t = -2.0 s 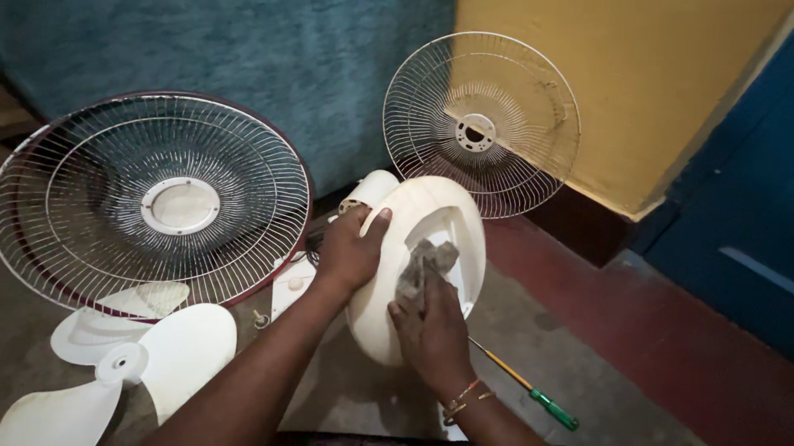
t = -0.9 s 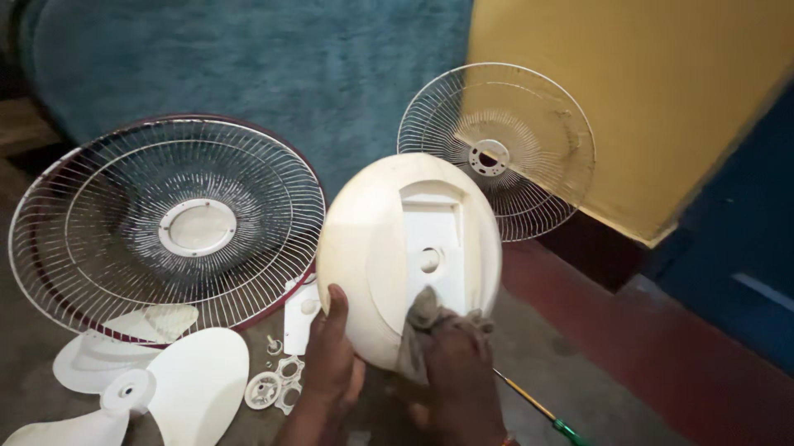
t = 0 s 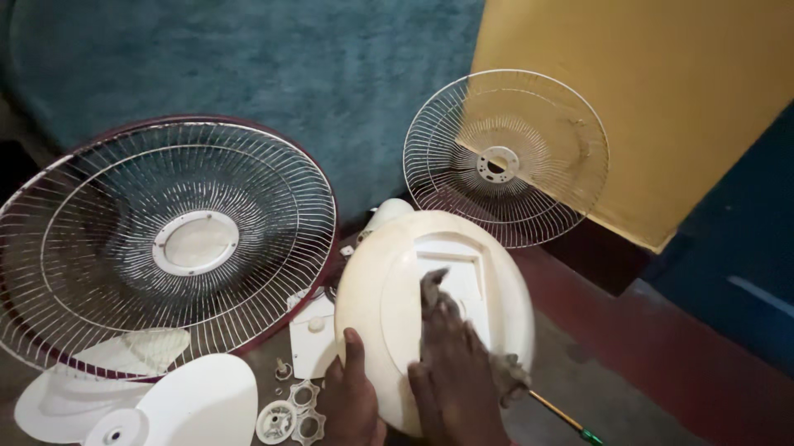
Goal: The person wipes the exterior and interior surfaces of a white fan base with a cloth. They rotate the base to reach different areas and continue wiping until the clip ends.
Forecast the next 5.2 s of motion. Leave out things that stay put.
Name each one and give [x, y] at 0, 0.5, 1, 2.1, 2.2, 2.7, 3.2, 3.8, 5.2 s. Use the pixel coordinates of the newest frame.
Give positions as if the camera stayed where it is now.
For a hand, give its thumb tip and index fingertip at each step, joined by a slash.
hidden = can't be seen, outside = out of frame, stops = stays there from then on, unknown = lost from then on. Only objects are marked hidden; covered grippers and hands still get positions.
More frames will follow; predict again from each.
round white fan base: [433, 320] [423, 319] [417, 317] [419, 329] [416, 327] [422, 343] [381, 312] [376, 308] [418, 326]
gray patterned cloth: [457, 332] [445, 308] [430, 330] [475, 297] [477, 299] [541, 306] [493, 301] [438, 242] [440, 252]
left hand: [346, 334]/[368, 331] [334, 332]/[357, 323] [344, 336]/[368, 333] [359, 339]/[369, 340] [352, 335]/[365, 340] [325, 334]/[343, 319] [277, 323]/[302, 311] [289, 324]/[301, 311] [320, 327]/[337, 317]
right hand: [412, 373]/[426, 318] [420, 366]/[436, 314] [430, 330]/[437, 305] [464, 222]/[458, 231] [469, 213]/[469, 228] [511, 240]/[487, 246] [485, 288]/[477, 262] [413, 280]/[419, 246] [385, 267]/[388, 252]

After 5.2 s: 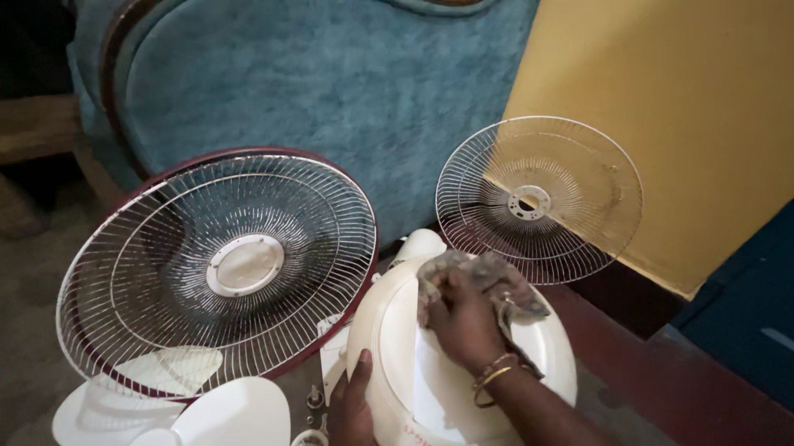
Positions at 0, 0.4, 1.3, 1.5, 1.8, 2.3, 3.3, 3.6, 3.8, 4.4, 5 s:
round white fan base: [457, 357] [441, 345] [429, 336] [438, 336] [433, 342] [427, 330] [430, 337] [431, 334] [439, 341] [429, 278] [412, 312]
gray patterned cloth: [486, 285] [497, 308] [423, 349] [433, 346] [466, 345] [419, 372] [487, 307] [544, 290] [550, 336] [487, 379] [486, 274]
left hand: [362, 352]/[374, 343] [348, 345]/[373, 332] [330, 348]/[343, 336] [341, 343]/[350, 333] [341, 343]/[348, 331] [336, 339]/[351, 326] [367, 339]/[375, 330] [357, 334]/[368, 325] [353, 334]/[366, 326] [451, 369]/[425, 331] [388, 355]/[383, 325]
right hand: [432, 296]/[436, 282] [525, 245]/[501, 249] [385, 395]/[384, 353] [413, 389]/[414, 357] [497, 319]/[471, 321] [398, 409]/[402, 374] [471, 381]/[466, 314] [556, 268]/[545, 259] [545, 274]/[522, 284] [526, 337]/[511, 321] [491, 320]/[484, 280]

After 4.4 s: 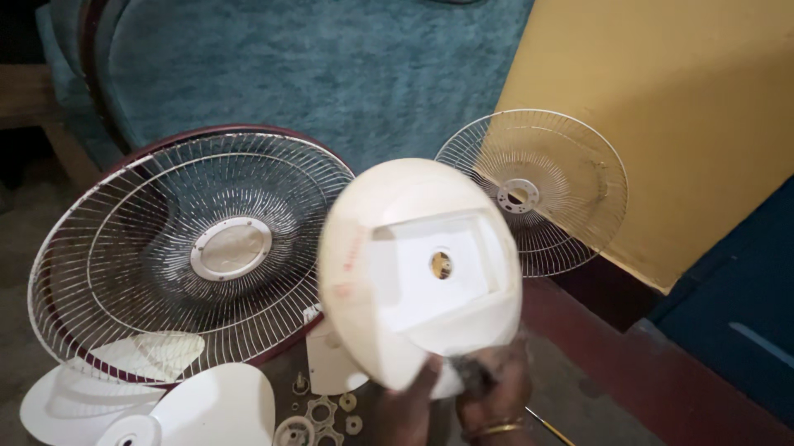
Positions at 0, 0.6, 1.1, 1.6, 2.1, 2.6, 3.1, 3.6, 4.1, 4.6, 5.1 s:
round white fan base: [419, 275] [403, 308] [401, 311] [390, 293] [380, 288] [380, 288] [395, 279] [409, 302] [436, 305] [420, 275] [444, 271]
gray patterned cloth: [474, 374] [477, 272] [464, 297] [518, 305] [453, 289] [442, 287] [456, 314] [480, 285] [392, 243] [525, 322] [466, 411]
left hand: [440, 364]/[413, 328] [379, 351]/[373, 321] [377, 346]/[371, 323] [363, 339]/[353, 314] [356, 332]/[351, 311] [342, 332]/[350, 309] [311, 324]/[340, 294] [341, 324]/[358, 316] [411, 352]/[403, 327] [436, 359]/[407, 326] [376, 334]/[319, 309]
right hand: [512, 334]/[497, 318] [481, 316]/[475, 277] [466, 338]/[451, 307] [531, 271]/[534, 258] [461, 316]/[465, 300] [445, 289]/[432, 281] [448, 329]/[477, 289] [483, 223]/[477, 215] [346, 296]/[333, 260] [566, 268]/[529, 272] [522, 322]/[505, 308]

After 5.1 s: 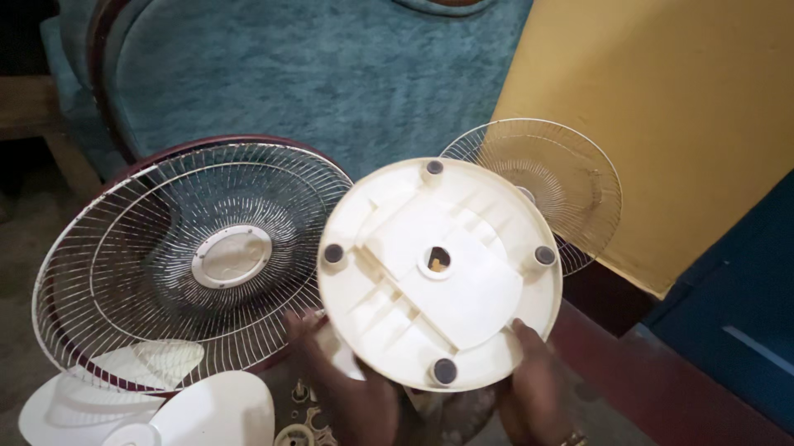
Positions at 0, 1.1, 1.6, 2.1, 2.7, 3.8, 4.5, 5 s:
round white fan base: [439, 273] [421, 316] [418, 307] [412, 308] [428, 330] [436, 314] [424, 315] [412, 314]
gray patterned cloth: [462, 413] [448, 301] [399, 322] [439, 316] [364, 299] [356, 356] [353, 384] [399, 336]
left hand: [372, 336]/[315, 311] [325, 344]/[368, 317] [334, 342]/[382, 322] [309, 345]/[371, 311] [342, 344]/[384, 315] [353, 353]/[364, 340] [313, 346]/[355, 322] [347, 344]/[357, 308]
right hand: [516, 323]/[501, 310] [433, 323]/[437, 298] [365, 361]/[368, 334] [431, 309]/[436, 284] [361, 342]/[374, 327] [349, 403]/[329, 357] [358, 417]/[341, 375] [405, 360]/[389, 318]

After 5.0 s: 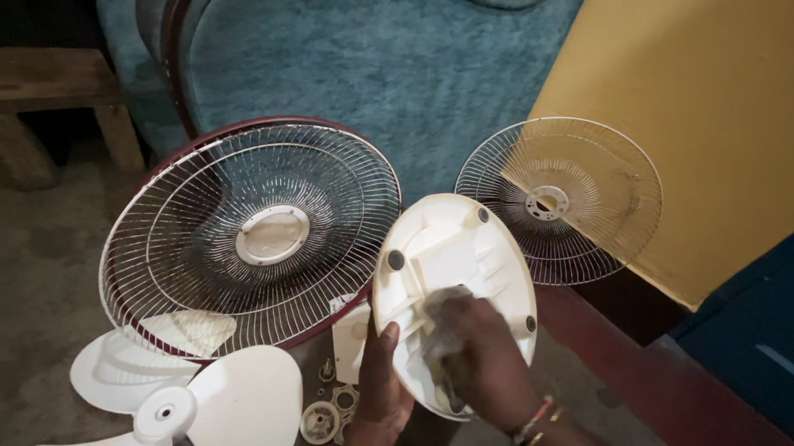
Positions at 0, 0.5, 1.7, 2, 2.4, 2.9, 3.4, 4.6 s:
round white fan base: [454, 305] [457, 319] [448, 300] [430, 288] [439, 299] [437, 302] [441, 302] [433, 311]
gray patterned cloth: [444, 325] [451, 321] [444, 338] [430, 344] [424, 357] [483, 325] [440, 342] [426, 374]
left hand: [391, 327]/[397, 294] [406, 333]/[411, 301] [371, 326]/[393, 309] [355, 333]/[387, 316] [366, 324]/[386, 291] [378, 333]/[393, 295] [376, 330]/[394, 290] [368, 327]/[393, 309]
right hand: [449, 348]/[436, 306] [422, 357]/[418, 338] [404, 378]/[409, 363] [395, 394]/[377, 349] [430, 358]/[407, 351] [480, 324]/[479, 288] [458, 355]/[452, 312] [423, 383]/[436, 348]

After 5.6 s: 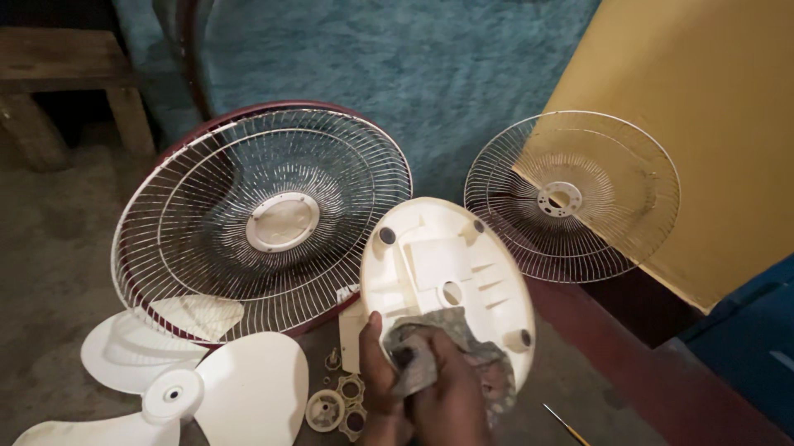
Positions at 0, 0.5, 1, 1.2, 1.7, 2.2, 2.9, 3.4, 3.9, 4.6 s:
round white fan base: [447, 300] [415, 291] [423, 277] [440, 276] [421, 278] [424, 277] [424, 269] [429, 267] [447, 272] [413, 272]
gray patterned cloth: [444, 351] [482, 341] [485, 323] [425, 318] [409, 341] [404, 347] [478, 330] [424, 352] [437, 355] [513, 342]
left hand: [383, 340]/[384, 315] [336, 315]/[372, 285] [384, 333]/[393, 294] [383, 355]/[384, 322] [338, 321]/[383, 306] [359, 319]/[397, 304] [339, 319]/[376, 283] [344, 321]/[393, 296] [337, 320]/[389, 288] [373, 332]/[382, 290]
right hand: [412, 370]/[405, 342] [525, 318]/[510, 310] [479, 325]/[470, 329] [391, 384]/[419, 313] [400, 392]/[403, 347] [397, 383]/[401, 358] [453, 357]/[469, 316] [404, 419]/[423, 359] [417, 407]/[408, 376] [527, 359]/[543, 338]

